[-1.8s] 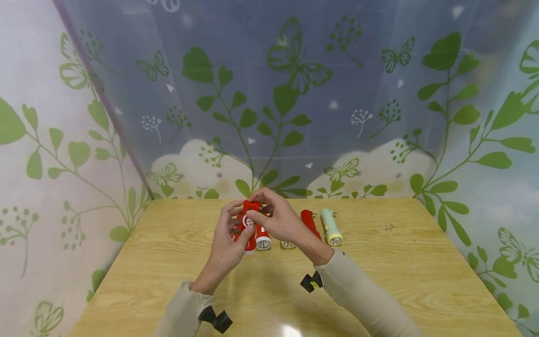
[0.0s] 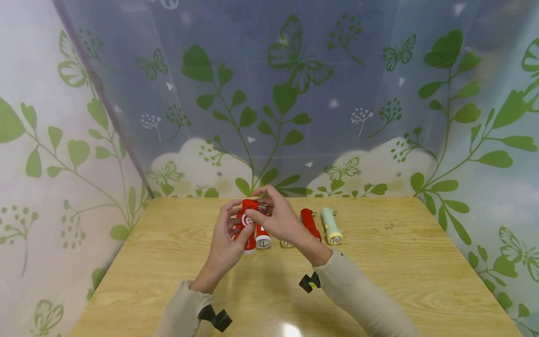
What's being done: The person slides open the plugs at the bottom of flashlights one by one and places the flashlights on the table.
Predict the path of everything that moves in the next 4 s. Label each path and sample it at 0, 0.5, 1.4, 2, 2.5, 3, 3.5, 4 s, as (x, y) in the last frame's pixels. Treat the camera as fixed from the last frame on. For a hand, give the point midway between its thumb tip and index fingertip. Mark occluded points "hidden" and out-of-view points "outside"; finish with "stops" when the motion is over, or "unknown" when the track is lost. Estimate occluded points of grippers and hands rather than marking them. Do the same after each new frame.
red flashlight with white logo and rim: (245, 222) (244, 222) (225, 222) (219, 227) stops
left hand: (251, 210) (246, 207) (225, 207) (219, 212) (218, 215) stops
right hand: (251, 202) (255, 207) (235, 234) (225, 241) (223, 242) (221, 242) stops

